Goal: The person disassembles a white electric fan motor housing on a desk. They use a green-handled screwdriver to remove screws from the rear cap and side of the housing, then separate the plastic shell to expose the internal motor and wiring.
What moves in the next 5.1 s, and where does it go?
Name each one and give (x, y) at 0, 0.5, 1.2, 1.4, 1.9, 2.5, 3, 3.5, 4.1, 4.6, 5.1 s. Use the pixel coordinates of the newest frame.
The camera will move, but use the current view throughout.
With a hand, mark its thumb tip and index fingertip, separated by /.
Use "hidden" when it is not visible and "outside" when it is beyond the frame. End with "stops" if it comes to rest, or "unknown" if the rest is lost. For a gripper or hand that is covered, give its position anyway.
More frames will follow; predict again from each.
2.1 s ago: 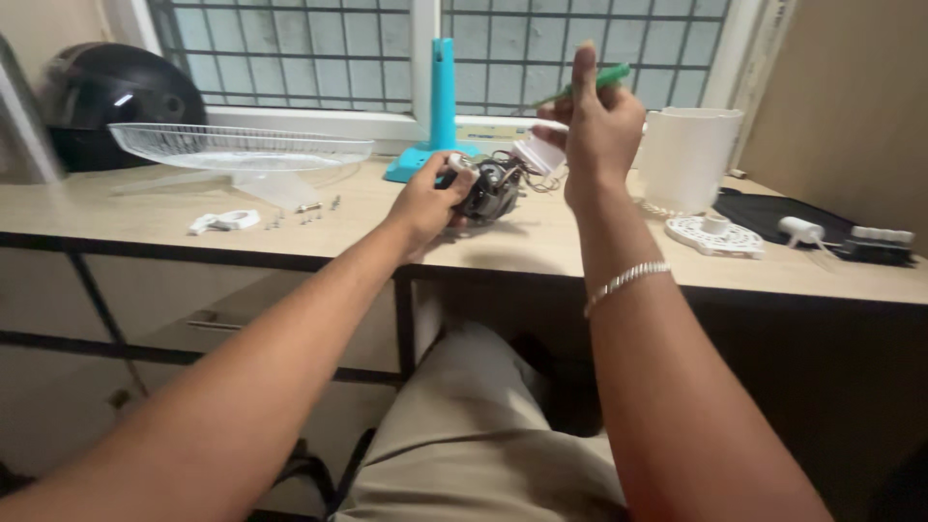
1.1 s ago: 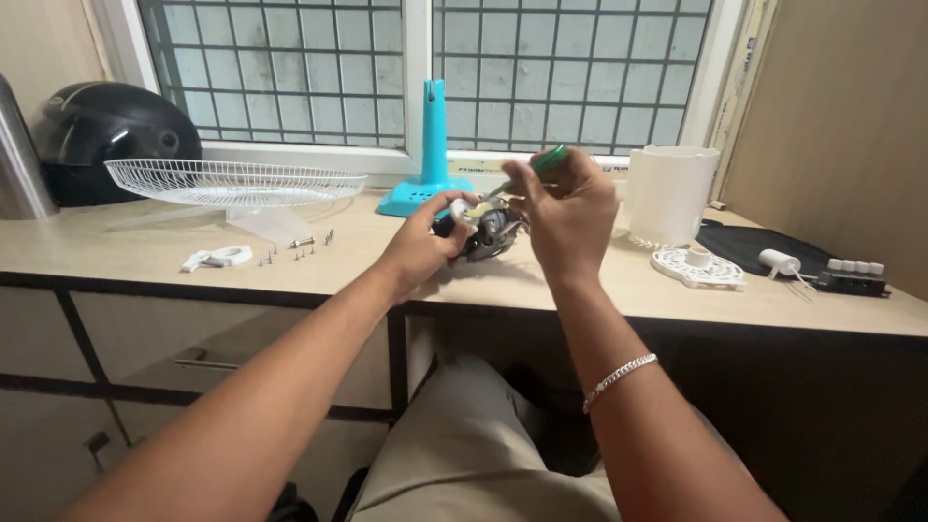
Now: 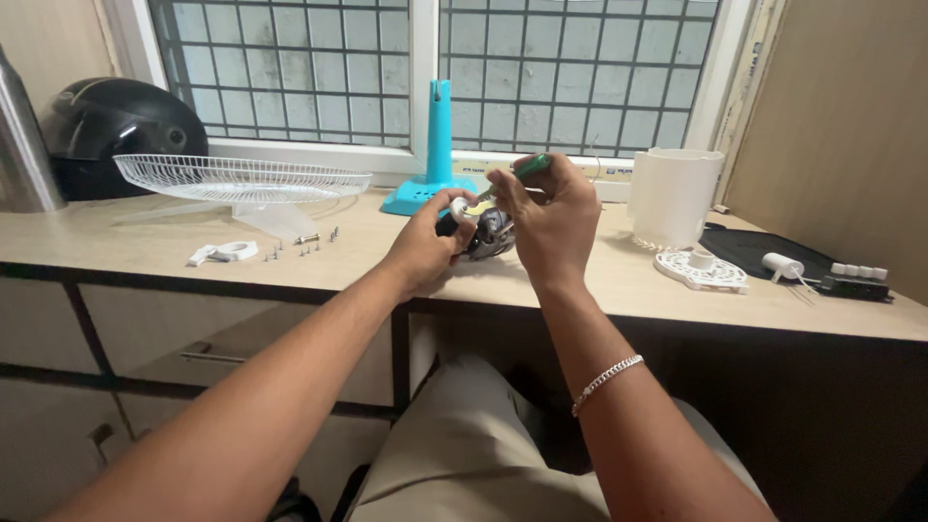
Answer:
right hand: (500, 167)/(511, 170) (495, 171)/(510, 180) (492, 169)/(509, 179) (492, 167)/(511, 184) (496, 168)/(512, 181) (489, 170)/(519, 123) (491, 163)/(508, 139) (494, 159)/(506, 129) (501, 164)/(510, 127) (495, 161)/(503, 139) (499, 159)/(505, 137)

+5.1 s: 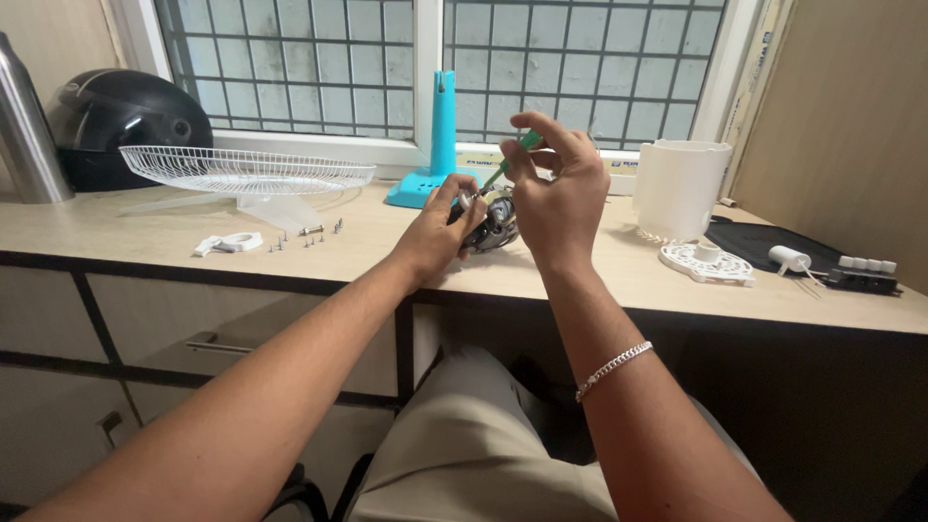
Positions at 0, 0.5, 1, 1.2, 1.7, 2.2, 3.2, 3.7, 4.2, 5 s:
green-handled screwdriver: (508, 161) (512, 161) (511, 162) (508, 164) (508, 166) (528, 178) (497, 186) (500, 190) stops
left hand: (485, 198)/(480, 194) (486, 198)/(481, 193) (485, 197)/(480, 194) (486, 198)/(481, 193) (485, 196)/(481, 194) (486, 200)/(479, 195) (463, 187)/(474, 187) stops
right hand: (506, 146)/(512, 123) (517, 147)/(525, 111) (516, 149)/(523, 108) (509, 146)/(513, 128) (506, 145)/(507, 121) (521, 162)/(517, 164) (490, 195)/(465, 180) (494, 194)/(464, 175) (482, 190)/(469, 180) (481, 189)/(473, 178)

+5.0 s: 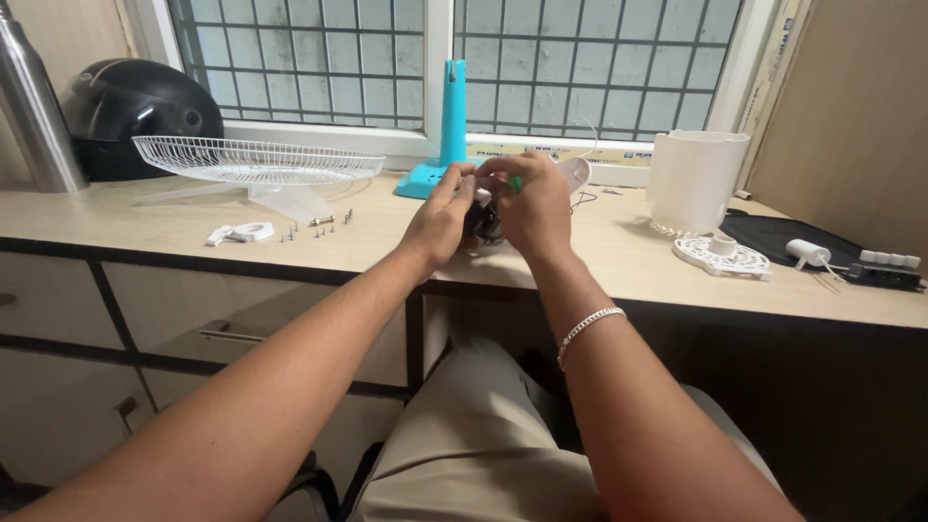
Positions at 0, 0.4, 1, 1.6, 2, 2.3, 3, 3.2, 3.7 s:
green-handled screwdriver: (516, 183) (604, 149) (712, 213) (690, 228) (677, 237) (728, 222) (563, 222) (572, 223) (566, 214)
flat metal link arm: hidden (554, 169) (676, 243) (656, 255) (645, 261) (672, 271) stops
left hand: (470, 177)/(484, 177) (469, 180)/(478, 184) (465, 181)/(476, 187) (467, 182)/(478, 186) (468, 180)/(479, 184) (467, 180)/(478, 184) (488, 204)/(475, 174) (484, 199)/(468, 180) (470, 184)/(471, 183)
right hand: (491, 181)/(483, 170) (567, 131)/(570, 128) (669, 209)/(676, 204) (649, 250)/(638, 237) (663, 242)/(662, 229) (696, 232)/(709, 229) (588, 182)/(570, 216) (587, 185)/(579, 214) (576, 187)/(571, 210)

